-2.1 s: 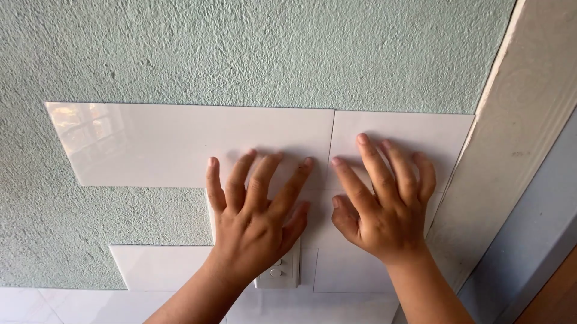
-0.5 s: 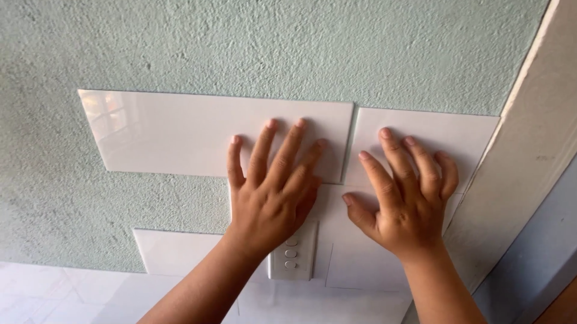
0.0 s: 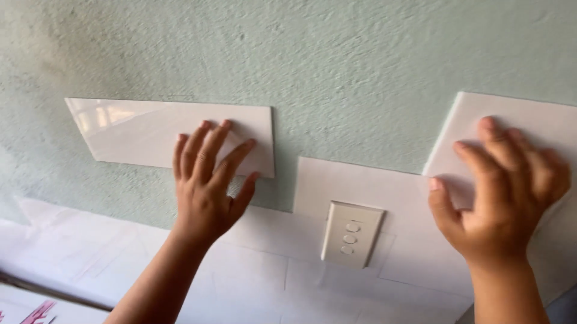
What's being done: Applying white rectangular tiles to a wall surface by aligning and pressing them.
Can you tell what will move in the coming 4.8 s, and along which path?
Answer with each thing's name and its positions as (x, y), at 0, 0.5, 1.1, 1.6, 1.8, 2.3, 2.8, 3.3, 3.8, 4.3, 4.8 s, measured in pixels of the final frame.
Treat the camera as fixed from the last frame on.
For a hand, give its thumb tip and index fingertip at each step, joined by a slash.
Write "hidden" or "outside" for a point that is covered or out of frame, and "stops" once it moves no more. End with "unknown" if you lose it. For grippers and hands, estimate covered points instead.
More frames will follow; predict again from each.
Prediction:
long white rectangular tile: (173, 135) (196, 169) stops
left hand: (257, 170)/(252, 143) (270, 222)/(275, 190) (207, 211)/(188, 182) (206, 210)/(186, 179) (209, 209)/(188, 177) (217, 212)/(185, 176) (216, 213)/(186, 178) stops
right hand: (434, 185)/(457, 153) (274, 235)/(277, 204) (283, 229)/(286, 205) (286, 237)/(285, 207) (284, 239)/(287, 205) (284, 223)/(285, 200) (287, 210)/(293, 193) (291, 210)/(295, 193) (285, 205)/(302, 178) (285, 205)/(304, 176) (287, 203)/(304, 172)

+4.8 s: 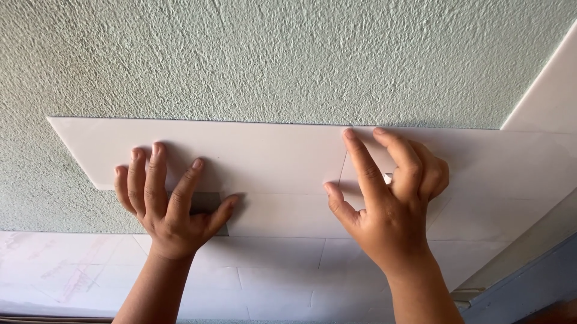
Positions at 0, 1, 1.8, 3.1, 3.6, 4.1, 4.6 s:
long white rectangular tile: (208, 156) (211, 155) (215, 152) (233, 158) (232, 156) (234, 163) (116, 264)
left hand: (240, 197)/(199, 164) (228, 188)/(200, 160) (232, 183)/(205, 157) (277, 222)/(261, 175) (167, 181)/(112, 139) (132, 173)/(56, 150) outside
right hand: (328, 176)/(348, 138) (335, 184)/(352, 138) (331, 177)/(345, 140) (343, 173)/(359, 145) (344, 172)/(360, 146) (341, 179)/(360, 147) (234, 257)/(257, 214)

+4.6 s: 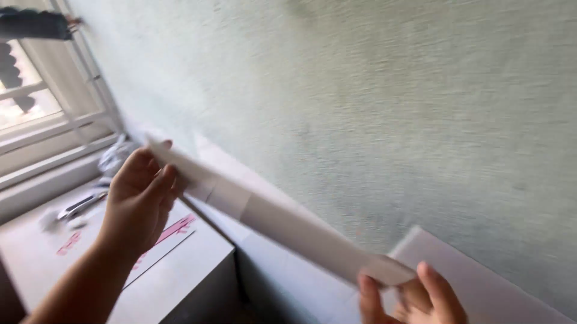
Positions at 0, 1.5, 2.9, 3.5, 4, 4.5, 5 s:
long white rectangular tile: (275, 222) (137, 210) (134, 195) (128, 194) (126, 199) (127, 206) (129, 210)
left hand: (172, 169)/(171, 147) (129, 215)/(165, 219) (134, 193)/(156, 206) (120, 188)/(137, 198) (118, 191)/(138, 201) (119, 197)/(140, 204) (114, 205)/(157, 206)
right hand: (362, 280)/(417, 261) (156, 255)/(153, 247) (149, 224)/(151, 223) (152, 219)/(150, 221) (150, 222)/(147, 223) (145, 225)/(144, 228) (136, 238)/(136, 237)

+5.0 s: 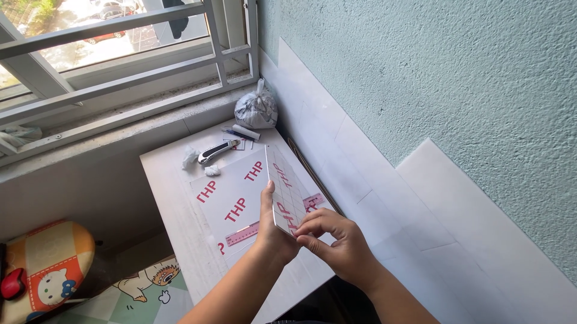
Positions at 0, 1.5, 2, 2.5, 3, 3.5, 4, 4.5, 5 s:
long white rectangular tile: (285, 193) (251, 208) (252, 203) (260, 207) (263, 208) (258, 213) (259, 210) (252, 202) (251, 231)
left hand: (269, 182)/(303, 187) (238, 211)/(266, 183) (244, 202)/(264, 187) (253, 209)/(269, 191) (256, 209)/(271, 193) (252, 215)/(265, 194) (256, 215)/(267, 196) (229, 200)/(274, 195) (221, 226)/(275, 241)
right hand: (299, 239)/(297, 235) (259, 267)/(260, 260) (260, 253)/(260, 250) (267, 250)/(269, 246) (267, 251)/(270, 245) (265, 252)/(268, 247) (269, 249)/(270, 247) (283, 249)/(287, 234) (295, 235)/(300, 224)

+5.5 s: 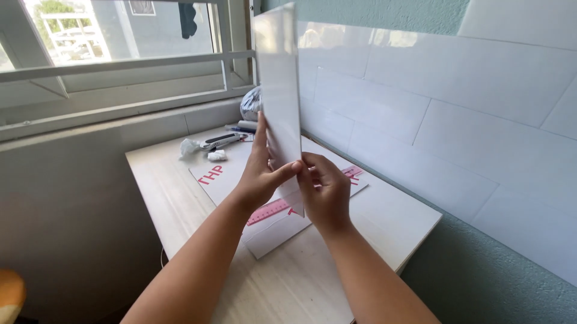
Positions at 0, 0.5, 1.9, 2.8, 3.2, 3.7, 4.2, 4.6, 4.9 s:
long white rectangular tile: (281, 112) (306, 147) (312, 151) (292, 119) (294, 119) stops
left hand: (306, 167)/(262, 113) (330, 181)/(301, 130) (325, 183)/(301, 137) (315, 179)/(283, 121) (316, 180)/(286, 124) (316, 180)/(285, 122) (317, 183)/(289, 123) (318, 185)/(292, 123) (311, 176)/(290, 124)
right hand: (297, 164)/(295, 161) (322, 160)/(307, 165) (327, 164)/(313, 174) (306, 169)/(306, 162) (309, 168)/(308, 165) (310, 167)/(308, 165) (310, 169)/(307, 167) (309, 168)/(304, 168) (311, 168)/(305, 171)

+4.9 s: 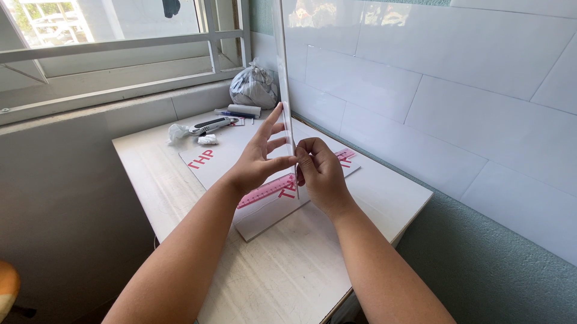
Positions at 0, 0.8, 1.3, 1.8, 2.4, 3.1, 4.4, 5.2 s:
long white rectangular tile: (286, 101) (275, 98) (279, 99) (284, 102) (282, 102) (278, 101) (263, 100) (257, 99)
left hand: (300, 158)/(278, 105) (291, 147)/(271, 101) (291, 148)/(274, 101) (295, 151)/(277, 104) (295, 149)/(276, 104) (293, 147)/(276, 104) (282, 132)/(260, 98) (276, 127)/(255, 97)
right hand: (301, 150)/(295, 154) (296, 151)/(291, 152) (292, 153)/(290, 155) (297, 156)/(292, 159) (294, 154)/(289, 158) (290, 160)/(286, 164) (290, 159)/(287, 165) (289, 164)/(285, 170)

